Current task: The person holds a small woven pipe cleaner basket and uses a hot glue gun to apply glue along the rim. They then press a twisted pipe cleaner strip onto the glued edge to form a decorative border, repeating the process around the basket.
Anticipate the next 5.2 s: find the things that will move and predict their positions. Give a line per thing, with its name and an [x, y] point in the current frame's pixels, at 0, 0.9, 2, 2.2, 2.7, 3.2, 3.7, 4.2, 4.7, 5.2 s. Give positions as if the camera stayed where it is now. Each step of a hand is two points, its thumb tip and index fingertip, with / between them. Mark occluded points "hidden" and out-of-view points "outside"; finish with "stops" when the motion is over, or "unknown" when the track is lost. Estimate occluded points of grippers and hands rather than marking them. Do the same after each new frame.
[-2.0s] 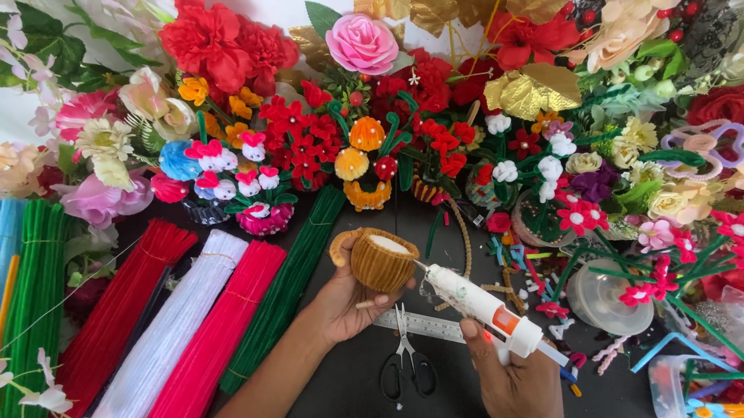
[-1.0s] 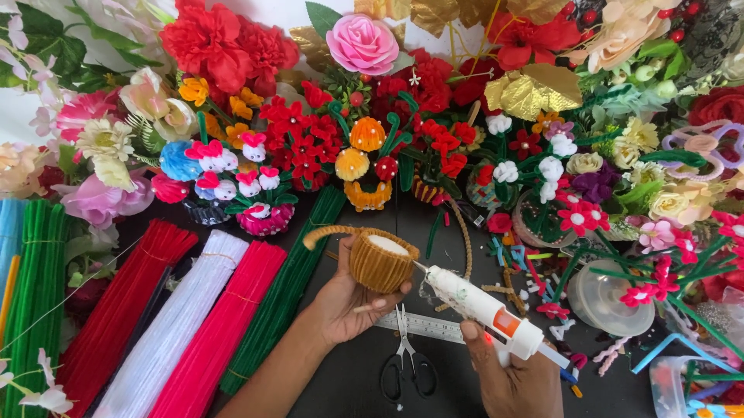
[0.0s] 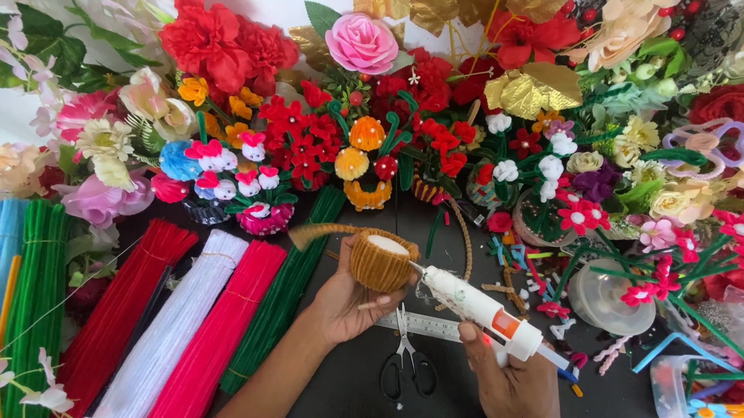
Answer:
small brown pipe cleaner basket with twisted trim: [381, 260] [348, 232] [381, 253] [385, 256] [386, 257] [389, 260] [392, 264] [392, 266] stops
white hot glue gun: [487, 313] [473, 295] [457, 308] stops
left hand: [353, 231]/[414, 252] [312, 214]/[366, 214] [362, 233]/[390, 223] [371, 246]/[391, 224] [374, 249]/[392, 224] [365, 245]/[399, 230] [363, 244]/[403, 240] [362, 243]/[408, 241] [359, 247]/[404, 243] [354, 247]/[403, 244]
right hand: [467, 329]/[467, 324] [457, 290]/[451, 327] [483, 291]/[486, 286] [448, 323]/[456, 289] [437, 306]/[442, 291] [435, 305]/[439, 293] [434, 303]/[437, 293] [431, 297]/[433, 292] [429, 295]/[431, 290] [424, 298]/[425, 295]

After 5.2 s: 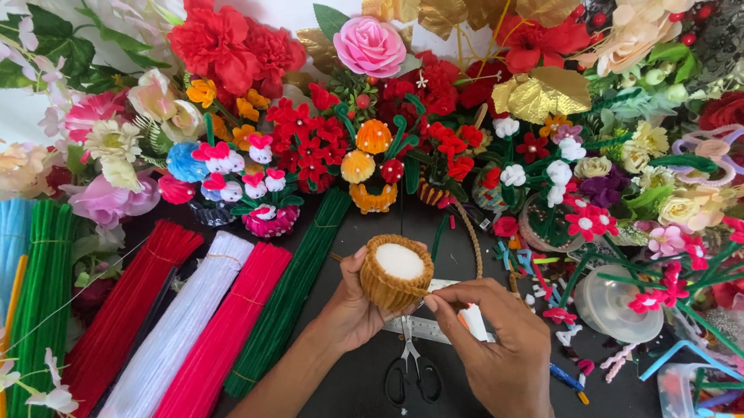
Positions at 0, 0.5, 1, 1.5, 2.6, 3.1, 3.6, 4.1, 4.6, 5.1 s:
small brown pipe cleaner basket with twisted trim: [396, 272] [395, 276] [396, 277] [397, 279] [397, 280] [399, 281] [399, 283] [400, 284] [404, 276] [412, 281]
left hand: [361, 248]/[409, 246] [355, 254]/[409, 254] [360, 252]/[420, 258] [360, 252]/[422, 259] [361, 254]/[421, 260] [365, 257]/[416, 259] [366, 258]/[418, 262] [366, 259]/[417, 264] [375, 245]/[429, 271] [382, 258]/[430, 265]
right hand: [432, 300]/[433, 298] [430, 304]/[435, 301] [433, 305]/[436, 300] [434, 306]/[437, 297] [437, 303]/[438, 297] [438, 304]/[438, 298] [439, 307]/[439, 301] [438, 307]/[438, 301] [447, 302]/[456, 280] [417, 307]/[447, 247]

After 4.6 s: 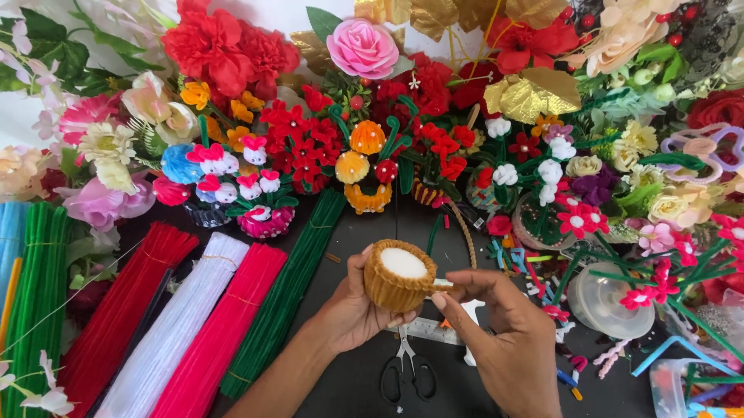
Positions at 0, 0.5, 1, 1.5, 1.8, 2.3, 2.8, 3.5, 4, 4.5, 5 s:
small brown pipe cleaner basket with twisted trim: [399, 275] [406, 280] [412, 284] [407, 280] [408, 281] [406, 281] [408, 283] [409, 283] [410, 283] [407, 283] [402, 279]
left hand: [369, 245]/[424, 271] [378, 258]/[425, 265] [413, 292]/[423, 252] [404, 277]/[425, 257] [409, 281]/[418, 258] [411, 285]/[423, 255] [416, 290]/[418, 256] [410, 284]/[426, 261] [404, 284]/[425, 260] [413, 286]/[427, 259] [400, 278]/[414, 249]
right hand: [441, 301]/[449, 279] [411, 306]/[440, 246] [419, 301]/[453, 243] [409, 301]/[450, 245] [420, 298]/[442, 258] [440, 287]/[441, 281] [437, 286]/[438, 280] [430, 301]/[436, 284] [438, 296]/[436, 286] [433, 295]/[435, 286] [428, 301]/[443, 275]

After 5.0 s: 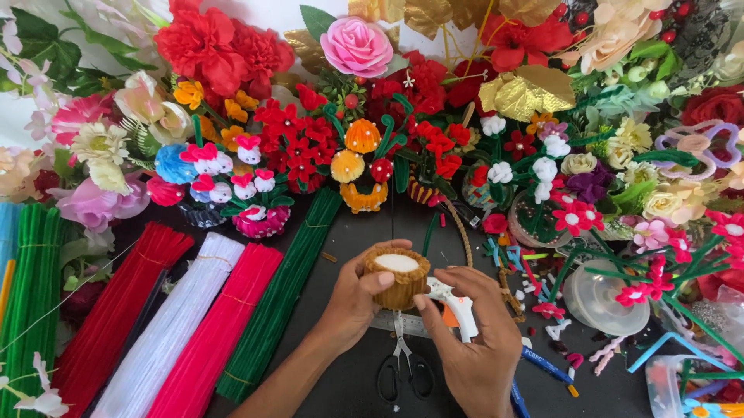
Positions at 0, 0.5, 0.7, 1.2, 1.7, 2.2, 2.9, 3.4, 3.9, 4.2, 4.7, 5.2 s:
left hand: [395, 275]/[409, 247] [400, 284]/[410, 252] [400, 287]/[409, 253] [401, 281]/[410, 252] [409, 286]/[412, 255] [392, 261]/[421, 253] [393, 253]/[420, 259] [390, 250]/[418, 259] [391, 264]/[411, 251] [403, 273]/[410, 251] [402, 277]/[411, 253] [387, 260]/[419, 251]
right hand: [422, 299]/[437, 272] [419, 295]/[428, 281] [418, 291]/[426, 279] [413, 298]/[424, 275] [419, 302]/[422, 286] [424, 296]/[425, 285] [422, 293]/[424, 280] [421, 294]/[421, 283] [427, 289]/[425, 277] [423, 289]/[424, 275] [422, 285]/[422, 279] [430, 284]/[430, 277]

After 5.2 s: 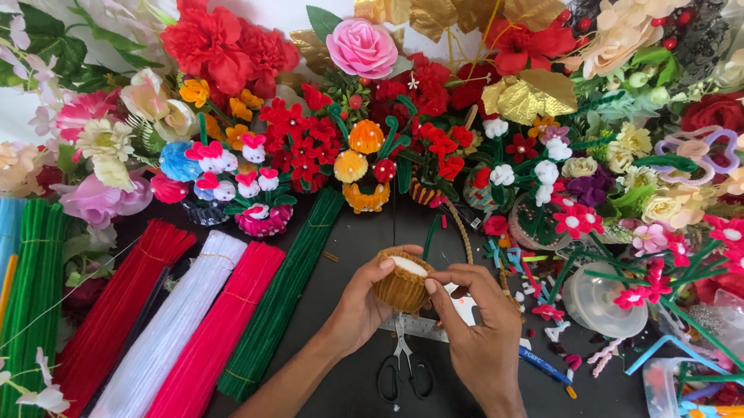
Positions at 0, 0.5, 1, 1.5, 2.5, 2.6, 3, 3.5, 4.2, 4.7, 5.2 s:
small brown pipe cleaner basket with twisted trim: [403, 280] [405, 282] [392, 270] [396, 273] [393, 267] [397, 269] [401, 271] [402, 276] stops
white hot glue gun: [462, 308] [462, 308] [462, 308] [462, 308] [500, 303] [498, 303] [476, 295] [466, 290] stops
left hand: [390, 261]/[421, 252] [396, 259]/[423, 252] [371, 241]/[413, 249] [376, 241]/[418, 255] [374, 231]/[413, 261] [380, 235]/[412, 263] [384, 237]/[412, 271] [391, 242]/[419, 277] stops
right hand: [432, 285]/[432, 279] [429, 289]/[427, 279] [463, 337]/[486, 314] [456, 353]/[491, 335] [499, 330]/[475, 322] [501, 315]/[487, 358] [483, 311]/[502, 373] [475, 306]/[464, 338] [473, 305]/[470, 345] [475, 305]/[474, 351] [473, 307]/[475, 354]

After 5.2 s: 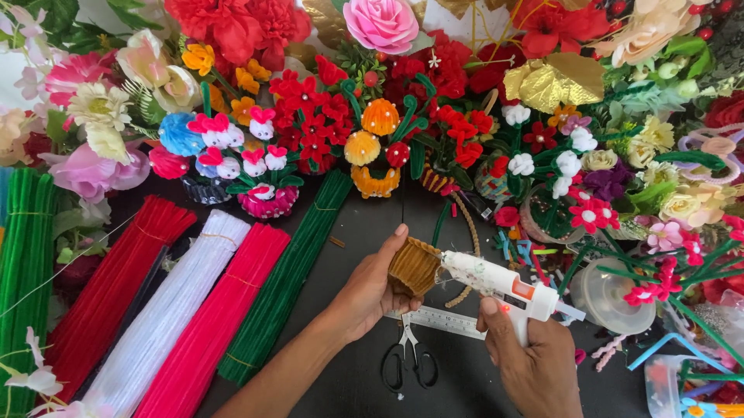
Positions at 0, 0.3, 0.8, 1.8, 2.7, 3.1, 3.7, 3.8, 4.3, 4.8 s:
small brown pipe cleaner basket with twisted trim: [414, 267] [413, 265] [413, 265] [413, 264] [413, 263] [411, 263] [411, 261] [411, 261] [410, 260] [376, 231]
white hot glue gun: [503, 289] [503, 289] [504, 289] [507, 291] [510, 292] [513, 292] [511, 293] [512, 293] [521, 293] [536, 287]
left hand: [406, 229]/[427, 267] [404, 229]/[427, 263] [403, 228]/[427, 266] [401, 227]/[421, 260] [400, 225]/[421, 257] [399, 224]/[418, 257] [399, 224]/[420, 258] [399, 224]/[421, 258] [396, 224]/[419, 255] [344, 198]/[388, 209]
right hand: [488, 301]/[487, 348] [488, 301]/[491, 351] [487, 301]/[491, 351] [490, 304]/[503, 363] [492, 307]/[507, 367] [495, 308]/[504, 361] [494, 310]/[509, 372] [494, 310]/[510, 373] [506, 302]/[502, 350] [522, 290]/[513, 342]

